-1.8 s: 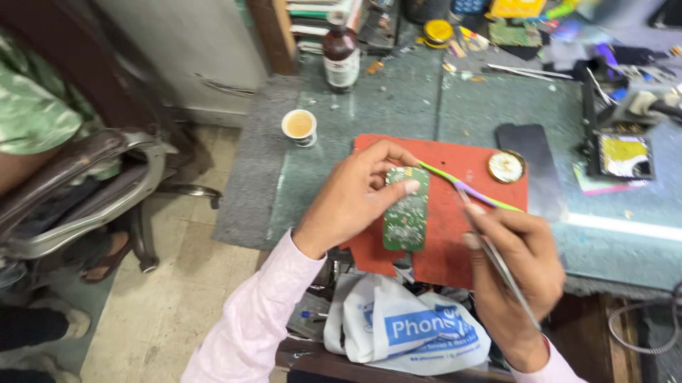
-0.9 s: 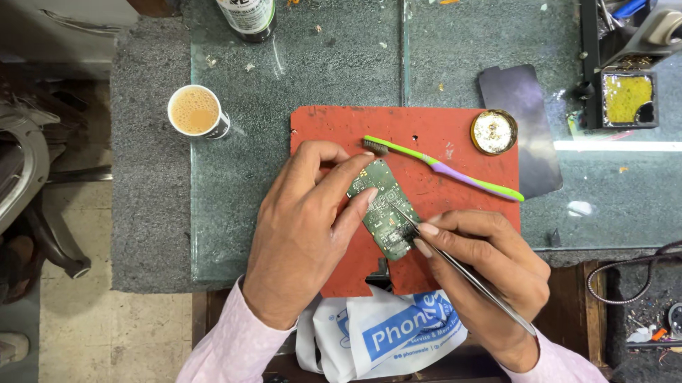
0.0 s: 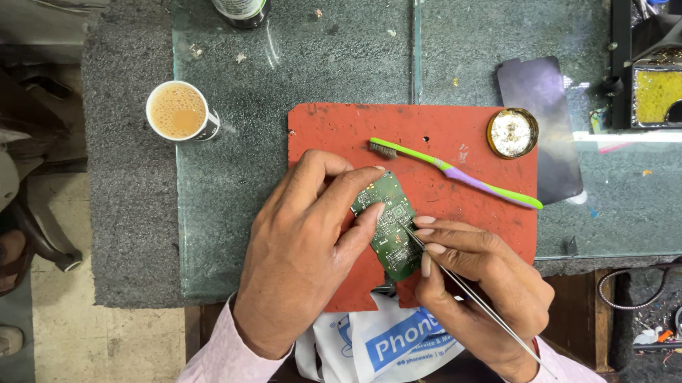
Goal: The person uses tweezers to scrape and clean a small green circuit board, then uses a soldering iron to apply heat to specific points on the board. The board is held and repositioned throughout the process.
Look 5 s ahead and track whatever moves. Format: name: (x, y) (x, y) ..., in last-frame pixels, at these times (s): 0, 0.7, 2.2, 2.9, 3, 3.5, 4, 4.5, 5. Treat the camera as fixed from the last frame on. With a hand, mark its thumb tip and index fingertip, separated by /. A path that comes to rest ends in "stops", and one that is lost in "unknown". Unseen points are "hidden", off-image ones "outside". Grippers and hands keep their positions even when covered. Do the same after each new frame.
metal tweezers: (480, 302) (479, 301) (473, 298) (456, 300) (457, 301) (462, 304) (463, 304) (465, 298) (462, 298)
right hand: (423, 245)/(439, 251) (425, 245)/(440, 246) (421, 243)/(435, 247) (414, 248)/(424, 245) (414, 250)/(426, 246) stops

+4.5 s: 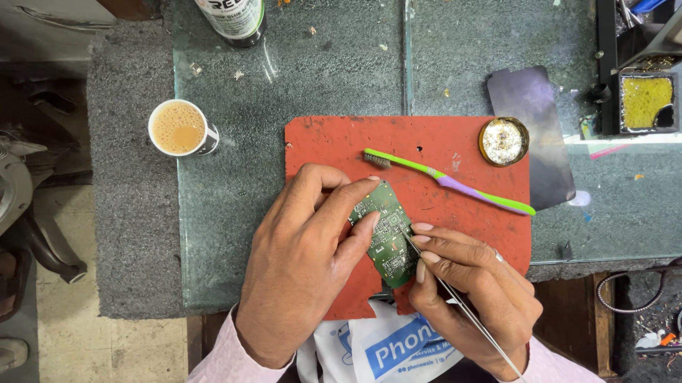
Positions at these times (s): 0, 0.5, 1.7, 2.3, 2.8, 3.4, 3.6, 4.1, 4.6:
small green circuit board: (385, 233) (383, 233) (391, 224) (388, 220) (382, 218) (382, 212) (377, 212) stops
metal tweezers: (465, 307) (461, 307) (507, 286) (520, 263) (498, 267) (480, 245) (453, 258) (438, 268) (436, 270)
left hand: (375, 221)/(371, 183) (375, 221)/(368, 184) (399, 249)/(415, 211) (382, 234)/(395, 236) (340, 165)/(345, 137) (351, 166)/(348, 156) (347, 167)/(347, 157) (345, 172)/(347, 162) (345, 175)/(348, 164)
right hand: (416, 256)/(431, 259) (414, 256)/(429, 257) (439, 254)/(452, 240) (457, 243)/(461, 232) (433, 244)/(438, 227) (415, 223)/(424, 200) (397, 231)/(401, 215) (385, 239)/(392, 228) (385, 240)/(391, 228)

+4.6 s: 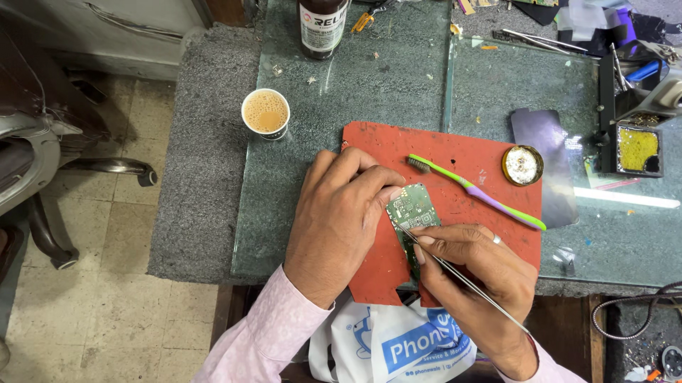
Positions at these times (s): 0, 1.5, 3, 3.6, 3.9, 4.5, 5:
small green circuit board: (416, 227) (416, 229) (409, 234) (428, 236) (429, 238) (428, 242) (428, 236)
metal tweezers: (466, 281) (469, 283) (471, 276) (500, 278) (549, 248) (501, 280) (501, 282)
left hand: (395, 194)/(398, 185) (393, 193)/(399, 185) (368, 255)/(376, 226) (407, 253)/(421, 229) (408, 186)/(430, 169) (425, 215)/(424, 193) (427, 215)/(432, 187)
right hand: (420, 253)/(430, 242) (425, 254)/(436, 248) (423, 250)/(435, 240) (439, 255)/(449, 246) (490, 228)/(498, 222) (445, 250)/(462, 245) (446, 247)/(465, 244)

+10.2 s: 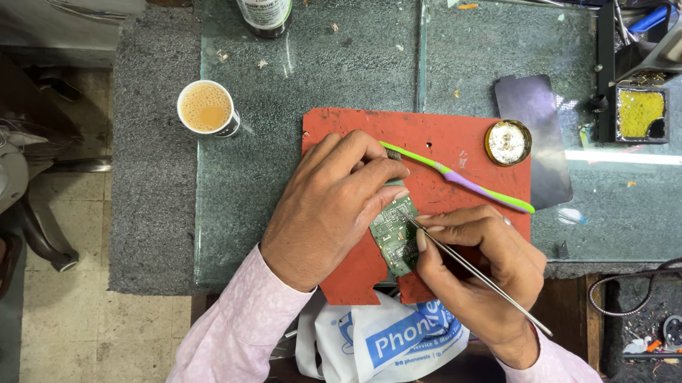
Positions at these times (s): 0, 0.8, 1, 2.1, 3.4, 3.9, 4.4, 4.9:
metal tweezers: (478, 276) (467, 281) (474, 282) (472, 283) (467, 283) (469, 277) (467, 284) (468, 284)
left hand: (402, 200)/(401, 173) (394, 203)/(383, 184) stops

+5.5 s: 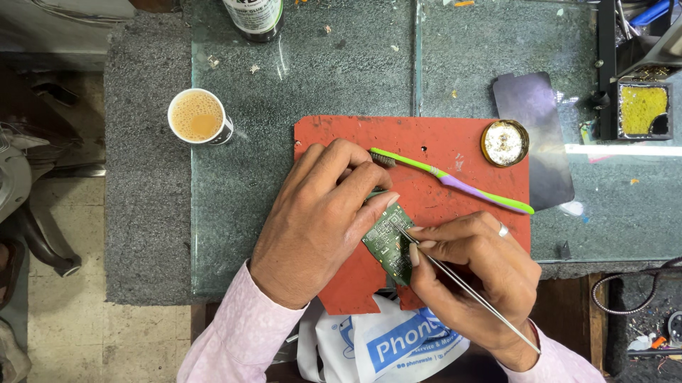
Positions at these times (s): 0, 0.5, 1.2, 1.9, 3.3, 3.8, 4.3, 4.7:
metal tweezers: (468, 288) (475, 285) (482, 290) (489, 289) (467, 290) stops
right hand: (417, 246)/(438, 250) (420, 246)/(443, 247) (425, 243)/(447, 250) (427, 244)/(452, 249) (409, 253)/(430, 257) stops

